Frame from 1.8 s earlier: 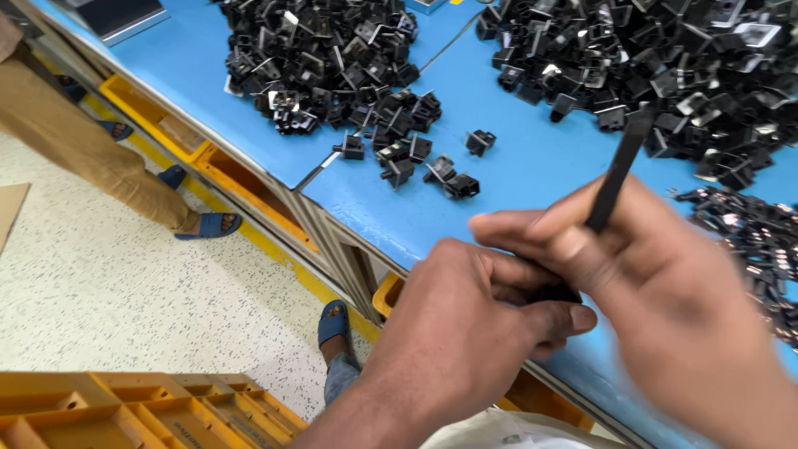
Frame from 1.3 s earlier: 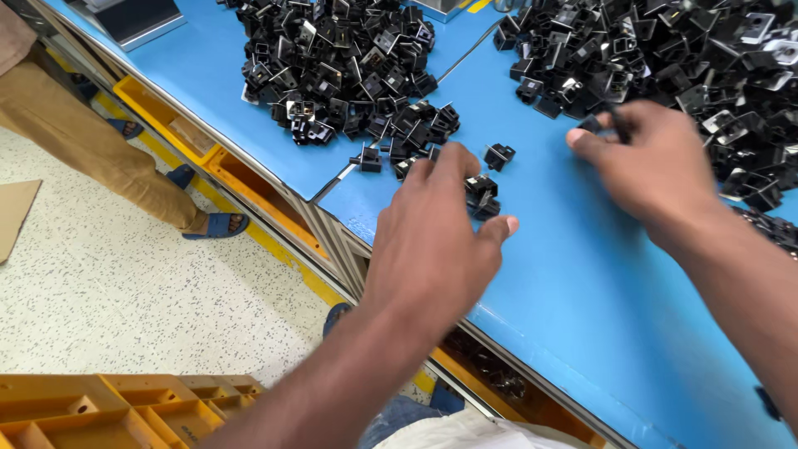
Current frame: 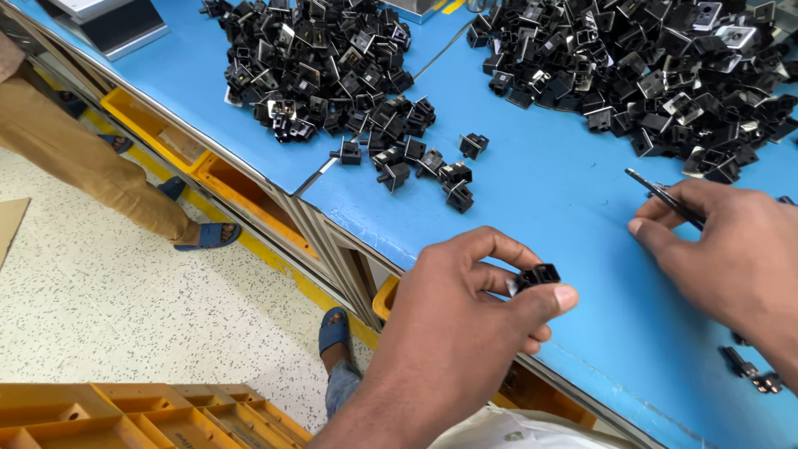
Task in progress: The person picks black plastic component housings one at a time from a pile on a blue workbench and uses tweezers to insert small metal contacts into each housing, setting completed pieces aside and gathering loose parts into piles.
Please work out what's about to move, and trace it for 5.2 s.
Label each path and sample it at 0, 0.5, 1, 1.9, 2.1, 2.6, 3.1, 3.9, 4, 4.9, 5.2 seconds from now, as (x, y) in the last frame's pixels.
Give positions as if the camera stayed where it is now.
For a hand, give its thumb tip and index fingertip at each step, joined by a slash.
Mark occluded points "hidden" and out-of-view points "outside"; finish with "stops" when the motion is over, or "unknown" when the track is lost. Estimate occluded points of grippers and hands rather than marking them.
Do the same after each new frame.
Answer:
black tweezers: (673, 203) (679, 187) (689, 159) (648, 143) (617, 167) (608, 119) (613, 142) (680, 203) (654, 209) (709, 141) (663, 160)
black plastic housing: (536, 279) (537, 256) (560, 273) (546, 238) (529, 255) (540, 178) stops
black plastic housing: hidden hidden hidden hidden hidden hidden (569, 158) (519, 276) (529, 278) (555, 250) (547, 260)
left hand: (573, 294)/(542, 283) (561, 278)/(535, 294) (589, 306)/(564, 301) (572, 252)/(565, 255) (557, 251)/(557, 260) (509, 209)/(483, 173) (557, 231)/(519, 184) (546, 282)/(544, 288) (554, 285)/(548, 290) (585, 266)/(577, 263) (562, 269)/(562, 276)
right hand: (636, 225)/(652, 224) (568, 254)/(582, 254) (647, 157)/(643, 146) (588, 122)/(583, 112) (564, 179)/(545, 177) (603, 143)/(629, 107) (576, 170)/(588, 151) (651, 232)/(659, 212) (634, 240)/(643, 223) (693, 141)/(679, 134) (573, 185)/(569, 175)

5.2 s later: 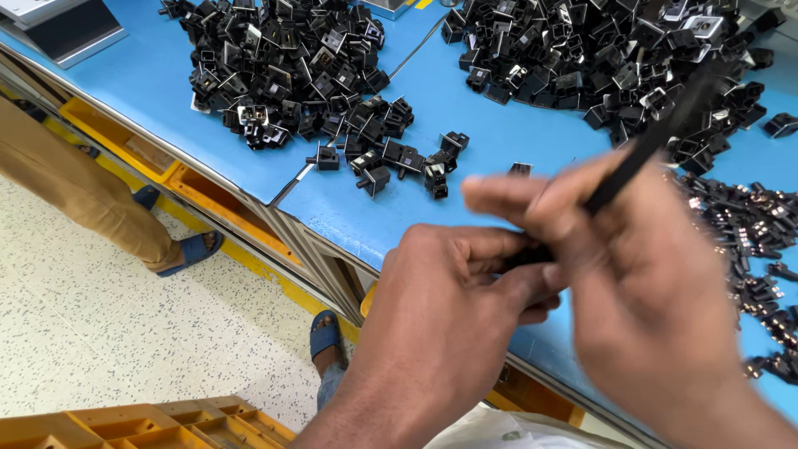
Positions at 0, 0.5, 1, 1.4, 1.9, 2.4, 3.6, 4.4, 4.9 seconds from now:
black tweezers: (638, 156) (565, 137) (625, 203) (659, 161) (719, 201) (659, 185) (721, 231) (721, 163) (667, 173)
black plastic housing: (520, 171) (515, 164) (513, 216) (469, 192) stops
black plastic housing: (530, 258) (441, 181) (400, 191) stops
black plastic housing: hidden hidden hidden hidden hidden hidden (576, 237) (569, 252) (522, 274)
left hand: (545, 266)/(545, 272) (473, 207)/(431, 176) (517, 230)/(512, 220) (420, 201)/(390, 180) (534, 205)/(526, 196) (550, 126)/(548, 83) (609, 269)/(576, 246) (610, 277)/(564, 268) (546, 283)/(529, 275)
right hand: (552, 184)/(547, 174) (532, 172)/(539, 180) (604, 222)/(584, 242) (642, 198)/(663, 190) (651, 211)/(661, 206) (651, 217)/(657, 209) (656, 242)/(647, 243) (729, 160)/(721, 156) (644, 177)/(630, 166)

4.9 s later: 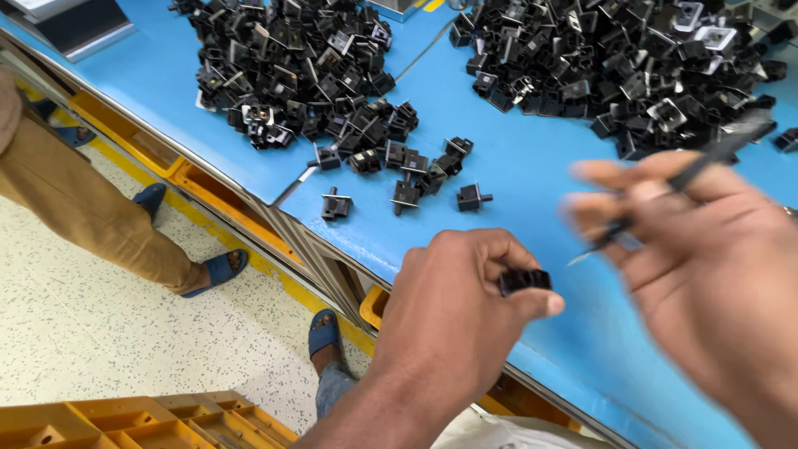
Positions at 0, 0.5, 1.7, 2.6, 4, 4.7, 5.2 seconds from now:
black tweezers: (673, 185) (746, 96) (690, 184) (629, 193) (673, 152) (731, 123) (690, 202)
black plastic housing: (525, 282) hidden (440, 128) stops
black plastic housing: hidden (681, 109) (518, 281) (522, 279) (537, 276) (462, 217) (442, 205)
black plastic housing: hidden hidden hidden hidden hidden (679, 159) (611, 227)
left hand: (549, 292)/(532, 282) (480, 174)/(460, 106) (521, 289)/(516, 291) (527, 288)/(519, 280) (577, 290)/(551, 276) (484, 237)/(458, 220) (589, 274)/(563, 201)
right hand: (650, 188)/(636, 177) (660, 112)/(683, 103) (718, 220)/(670, 187) (608, 215)/(617, 205) (669, 171)/(650, 158) (680, 163)/(705, 142) (641, 237)/(641, 235)

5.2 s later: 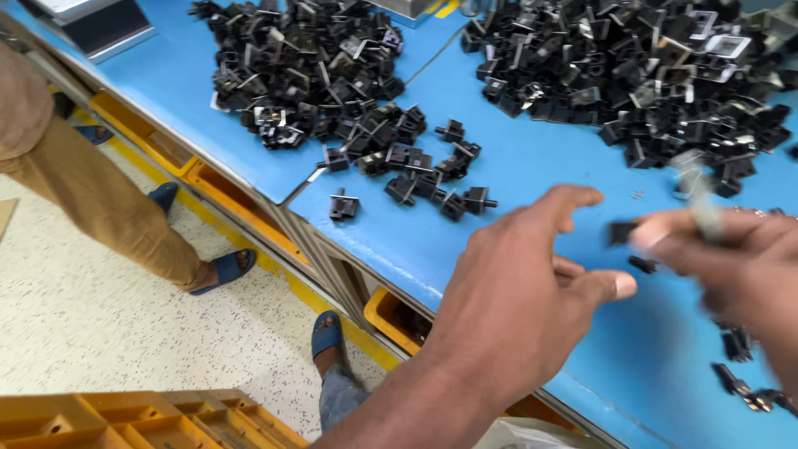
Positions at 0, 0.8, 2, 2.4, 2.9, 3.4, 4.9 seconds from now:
black tweezers: (703, 210) (651, 233) (711, 163) (640, 201) (633, 259) (692, 205) (774, 176)
black plastic housing: (622, 233) hidden hidden hidden (527, 295) (522, 274) (486, 261)
small black insert with metal contacts: hidden hidden (557, 252) (572, 250) (546, 247) (590, 228) hidden
left hand: (600, 278)/(573, 205) (566, 270)/(566, 297) (537, 229)/(571, 278) (548, 231)/(584, 283) (525, 236)/(551, 292) (551, 263)/(548, 269) (510, 276)/(492, 265)
right hand: (653, 244)/(653, 242) (601, 269)/(603, 255) (630, 178)/(614, 194) (611, 221)/(574, 250) (572, 267)/(569, 236) (610, 223)/(609, 214) (724, 201)/(709, 191)

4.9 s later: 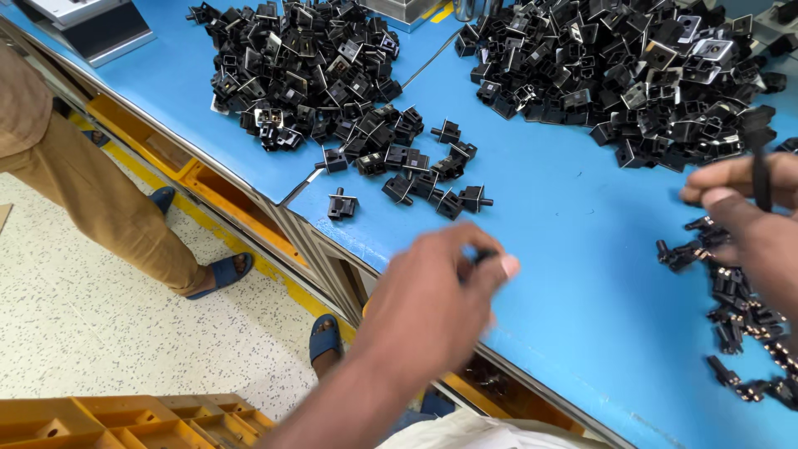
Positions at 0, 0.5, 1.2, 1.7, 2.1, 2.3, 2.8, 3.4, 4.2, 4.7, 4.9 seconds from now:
black tweezers: (761, 175) (695, 187) (655, 231) (630, 241) (643, 230) (618, 237) (694, 196) (728, 181) (704, 137) (738, 194) (722, 177)
black plastic housing: (484, 258) (482, 241) (479, 215) stops
black plastic housing: hidden (635, 207) (523, 297) (555, 305) (562, 309) (552, 320) (566, 308) (527, 231) (566, 248) (573, 264) (596, 266)
left hand: (507, 273)/(489, 263) (597, 270)/(597, 180) (575, 321)/(553, 297) (592, 346)/(559, 326) (605, 354)/(568, 337) (610, 358)/(576, 348) (617, 349)/(586, 339) (574, 237)/(564, 252) (584, 267)/(589, 250) (596, 281)/(593, 269) (612, 289)/(616, 274)
right hand: (714, 199)/(699, 190) (663, 199)/(635, 217) (626, 262)/(628, 249) (592, 282)/(589, 280) (597, 294)/(600, 277) (590, 283)/(588, 262) (660, 191)/(656, 179) (722, 159)/(732, 144) (649, 172)/(631, 148) (750, 140)/(764, 110) (714, 147)/(731, 114)

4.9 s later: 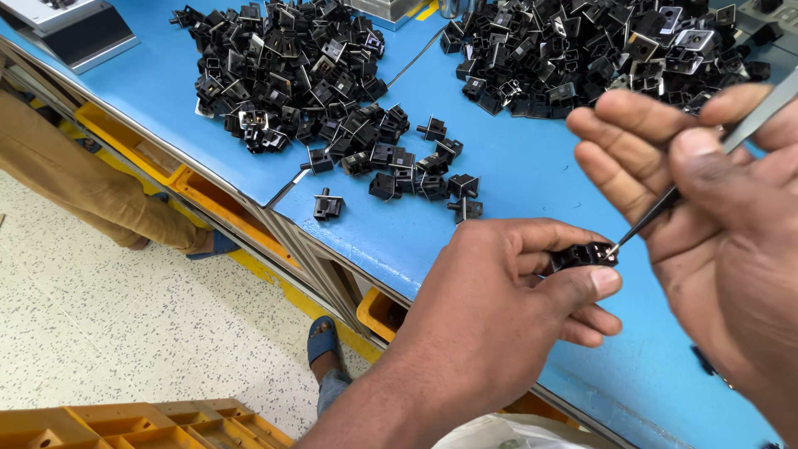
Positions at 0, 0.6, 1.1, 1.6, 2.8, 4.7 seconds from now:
black tweezers: (704, 165) (769, 150) (652, 247) (710, 251) (708, 160) (597, 261)
black plastic housing: (582, 258) (476, 220) (454, 201) stops
black plastic housing: hidden (697, 170) (554, 270) (508, 255) (579, 266) (488, 237)
left hand: (600, 280)/(605, 266) (504, 237)/(487, 222) (576, 278)/(567, 247) (555, 255)/(538, 264) (621, 302)/(589, 288) (567, 23)/outside
right hand: (696, 136)/(711, 102) (704, 167)/(721, 159) (607, 260)/(604, 271) (643, 267)/(664, 251) (693, 137)/(696, 125) (585, 235)/(566, 236)

